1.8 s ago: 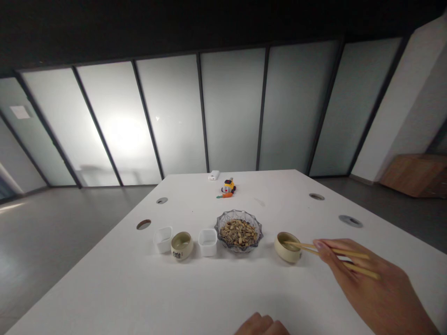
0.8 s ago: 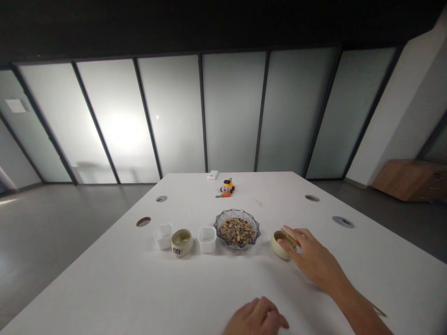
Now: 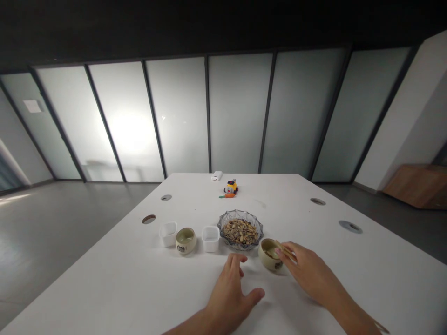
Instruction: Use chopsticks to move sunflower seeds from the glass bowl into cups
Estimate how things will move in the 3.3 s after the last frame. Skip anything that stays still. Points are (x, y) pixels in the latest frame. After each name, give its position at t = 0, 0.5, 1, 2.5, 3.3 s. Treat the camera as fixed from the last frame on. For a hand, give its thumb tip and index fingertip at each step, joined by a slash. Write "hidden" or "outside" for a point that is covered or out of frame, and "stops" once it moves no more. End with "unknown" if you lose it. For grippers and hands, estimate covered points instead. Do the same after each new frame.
pair of wooden chopsticks: (290, 253) (284, 262) hidden (306, 248) (298, 249)
beige ceramic cup with black characters: (271, 255) (266, 258) (253, 267) hidden (230, 234)
glass bowl of sunflower seeds: (240, 230) (240, 230) (240, 230) (274, 230) (263, 235)
left hand: (256, 294)/(248, 265) (254, 286)/(242, 256) (258, 292)/(244, 251) unknown
right hand: (278, 248)/(278, 256) (274, 253)/(272, 248) (266, 248)/(255, 241) (294, 244)/(287, 241) (288, 247)/(278, 240)

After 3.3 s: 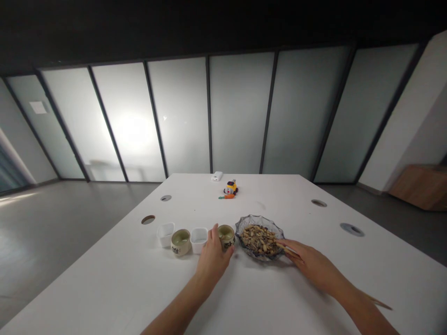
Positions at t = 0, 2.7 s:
pair of wooden chopsticks: (295, 253) (276, 245)
small clear plastic cup: (199, 240) (197, 219)
right hand: (285, 251)/(275, 243) (275, 243)/(276, 248)

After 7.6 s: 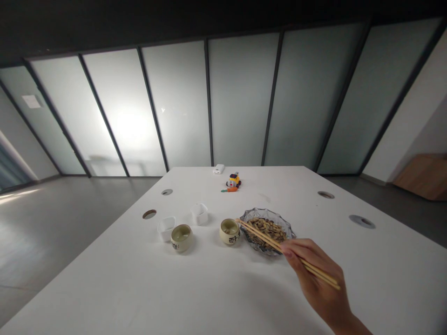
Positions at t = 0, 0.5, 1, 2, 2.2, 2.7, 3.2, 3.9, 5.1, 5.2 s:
right hand: (288, 252)/(281, 251) (290, 250)/(283, 250) (286, 246)/(281, 248) (284, 248)/(277, 249) (284, 249)/(278, 250) (288, 255)/(280, 253) (285, 259)/(277, 257) (278, 252)/(274, 254) (281, 249)/(276, 250) (282, 249)/(277, 251)

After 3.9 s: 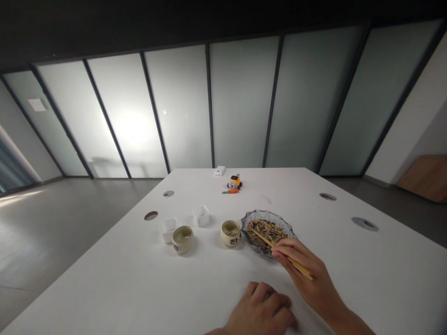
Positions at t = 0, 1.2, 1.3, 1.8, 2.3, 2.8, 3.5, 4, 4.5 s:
left hand: (292, 331)/(285, 319) (291, 330)/(286, 318) (292, 332)/(286, 319) (292, 332)/(287, 319) (291, 330)/(286, 319) (293, 334)/(286, 318) (294, 331)/(285, 317) outside/(289, 317) (296, 326)/(288, 315)

